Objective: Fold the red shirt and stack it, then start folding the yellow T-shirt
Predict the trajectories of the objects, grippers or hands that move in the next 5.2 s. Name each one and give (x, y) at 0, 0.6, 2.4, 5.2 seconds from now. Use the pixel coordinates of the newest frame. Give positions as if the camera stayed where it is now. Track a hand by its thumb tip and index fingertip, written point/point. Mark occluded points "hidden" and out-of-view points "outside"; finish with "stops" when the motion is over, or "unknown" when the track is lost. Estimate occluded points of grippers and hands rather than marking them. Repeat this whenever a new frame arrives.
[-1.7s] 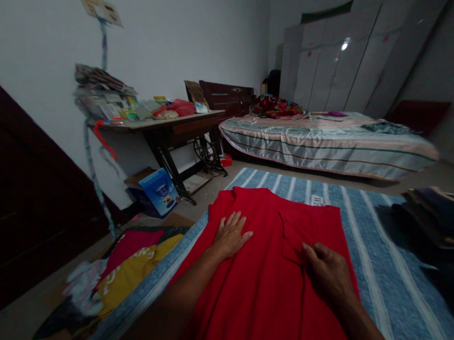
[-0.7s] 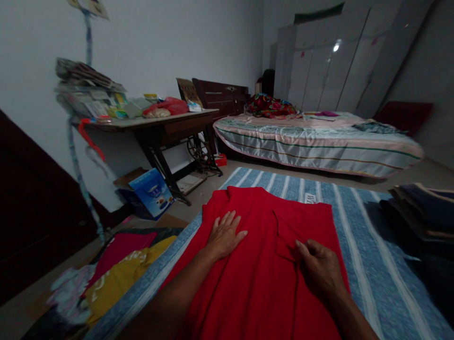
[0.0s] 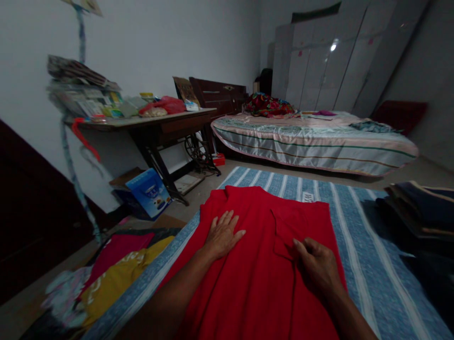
red shirt: (258, 263) (258, 264) (256, 261) (258, 247)

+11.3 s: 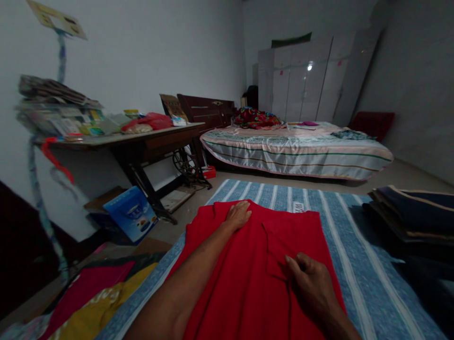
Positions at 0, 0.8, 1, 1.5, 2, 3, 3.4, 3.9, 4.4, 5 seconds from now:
red shirt: (250, 271) (251, 270) (251, 270) (249, 268) (250, 267) (249, 265) (247, 269) (240, 282) (239, 293) (234, 301)
left hand: (250, 212)/(251, 206) (250, 208)/(250, 205) (251, 208)/(250, 205) (250, 207)/(250, 205) (249, 205)/(250, 204) (244, 205)/(246, 203) (230, 204)/(232, 200) (197, 224)/(195, 224) (198, 218)/(197, 217) (194, 235)/(193, 233)

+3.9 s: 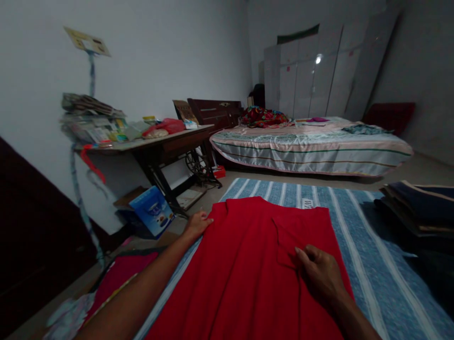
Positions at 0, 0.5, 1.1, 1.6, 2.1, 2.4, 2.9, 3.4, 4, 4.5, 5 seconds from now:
red shirt: (253, 268) (252, 277) (247, 284) (236, 310) (248, 298) (261, 266) (263, 245) (257, 258) (257, 262) stops
left hand: (212, 218)/(210, 217) (212, 212)/(212, 211) (210, 227)/(209, 225) (193, 279)/(196, 277) unknown
right hand: (297, 250)/(309, 267) (298, 250)/(311, 267) (297, 248)/(303, 262) (292, 276)/(295, 275) (329, 290)/(326, 278) (337, 248)/(337, 243) (318, 215)/(317, 217) (280, 253)/(278, 254) (279, 254)/(281, 259) stops

